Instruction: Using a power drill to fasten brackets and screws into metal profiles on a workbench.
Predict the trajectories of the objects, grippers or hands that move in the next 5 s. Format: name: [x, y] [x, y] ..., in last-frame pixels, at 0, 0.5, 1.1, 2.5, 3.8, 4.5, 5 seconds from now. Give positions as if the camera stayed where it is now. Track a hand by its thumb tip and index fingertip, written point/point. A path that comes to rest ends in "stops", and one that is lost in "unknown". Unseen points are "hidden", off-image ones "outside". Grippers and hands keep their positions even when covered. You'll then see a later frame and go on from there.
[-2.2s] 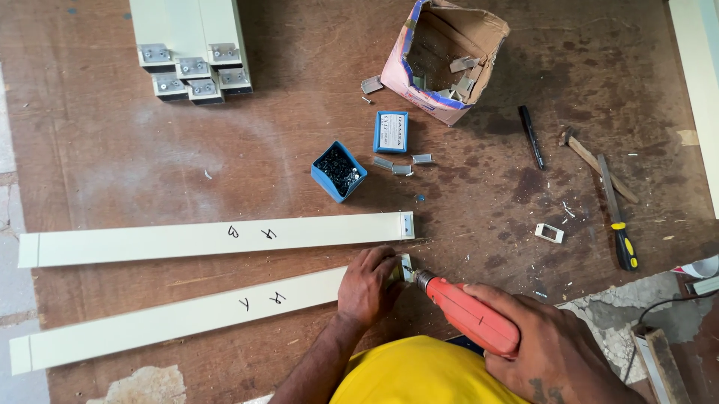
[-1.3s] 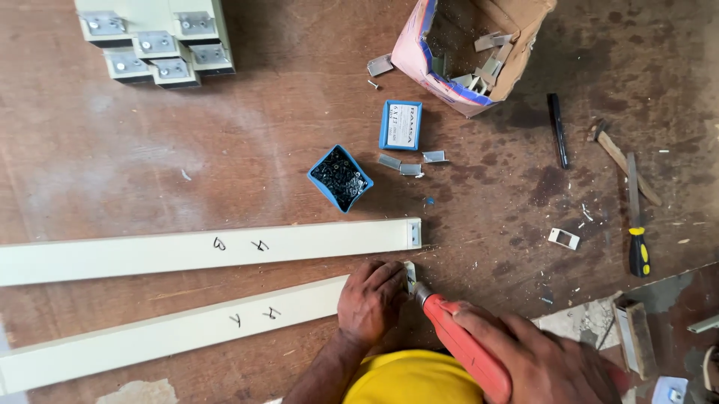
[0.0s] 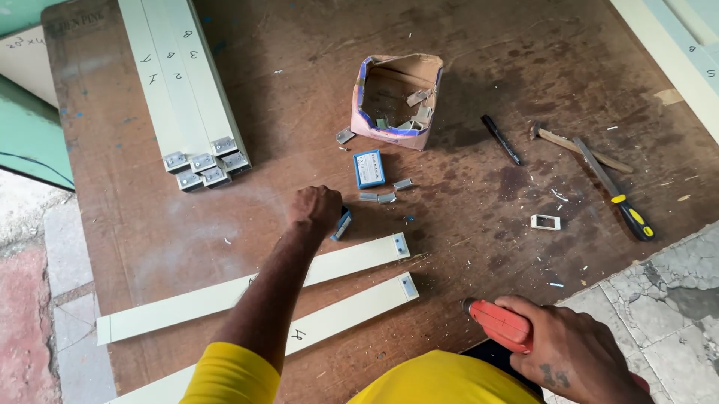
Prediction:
red power drill: [500, 324] [501, 329] [503, 330] [498, 346] [476, 329] [462, 334] [450, 316]
small black screw: hidden hidden hidden [385, 287] [401, 294] [400, 292] hidden
left hand: [330, 212]/[327, 212] [321, 212]/[327, 208] [334, 234]/[342, 233] [372, 283]/[380, 284] [400, 304]/[391, 279] [394, 298]/[388, 279] [396, 298]/[389, 279]
right hand: [518, 360]/[507, 300] [519, 364]/[507, 304] [523, 369]/[509, 304] [545, 345]/[510, 319] [497, 368]/[478, 302] [484, 356]/[459, 305] [470, 346]/[444, 287]

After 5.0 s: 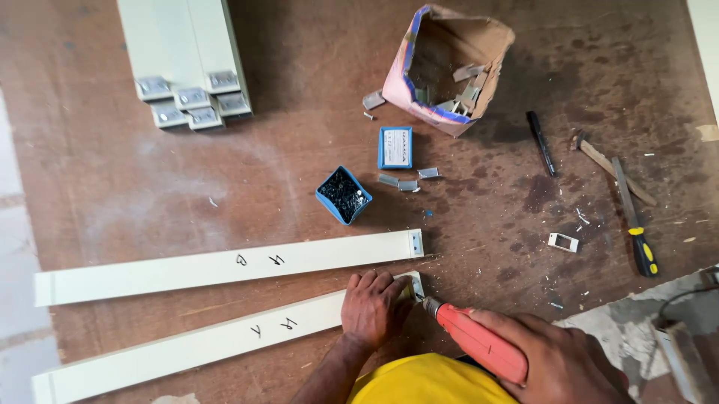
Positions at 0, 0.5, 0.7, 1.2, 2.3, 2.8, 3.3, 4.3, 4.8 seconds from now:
red power drill: [480, 340] [558, 337] [576, 328] [568, 321] [528, 253] [529, 252] [531, 252] [584, 348] [521, 359]
cream metal profile marked 4 T: [230, 338] [230, 338] [230, 338] [242, 312] [179, 149] [202, 302] [243, 278] stops
cream metal profile marked 4 B: [229, 266] [229, 266] [229, 266] [239, 288] [128, 152] [216, 334] [260, 344] stops
left hand: [412, 301]/[406, 278] [426, 310]/[408, 244] [401, 322]/[380, 232] [389, 302]/[373, 235] [216, 316]/[130, 261] [210, 316]/[238, 321] [290, 335]/[294, 333] [392, 300]/[397, 294] [400, 283]/[411, 289]
right hand: [499, 377]/[477, 306] [568, 382]/[572, 317] [571, 364]/[590, 310] [564, 357]/[582, 304] [521, 283]/[568, 246] [522, 281]/[571, 244] [525, 282]/[577, 245] [616, 387]/[581, 318] [547, 392]/[541, 334]

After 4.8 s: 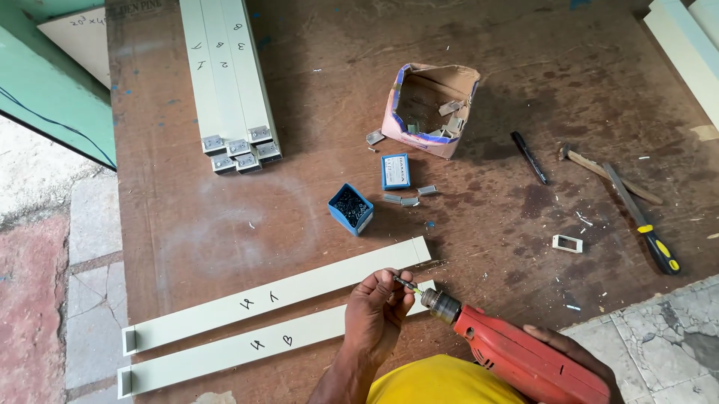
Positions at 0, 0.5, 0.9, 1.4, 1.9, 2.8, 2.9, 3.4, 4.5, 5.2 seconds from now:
red power drill: [517, 356] [533, 357] [578, 350] [574, 352] [594, 327] [492, 269] [486, 268] [471, 262] [445, 243] [455, 248]
small metal angle bracket: [391, 199] [391, 199] [398, 213] [407, 232] [417, 252] stops
small black screw: [400, 279] [427, 274] [477, 240] [466, 243] [474, 228] [413, 244] [410, 245] [401, 244] hidden hidden
left hand: [386, 271]/[397, 276] [412, 263]/[422, 266] [414, 200]/[407, 200] [409, 252]/[410, 240] [417, 265]/[401, 240] [416, 266]/[405, 241] [415, 266]/[405, 241] stops
right hand: [543, 385]/[536, 332] [573, 376]/[557, 340] [618, 389]/[610, 339] [581, 398]/[590, 335] [606, 372]/[601, 306] [503, 306]/[499, 245] [497, 302]/[491, 243] [482, 297]/[472, 238] [475, 264]/[438, 224] [482, 277]/[451, 227]

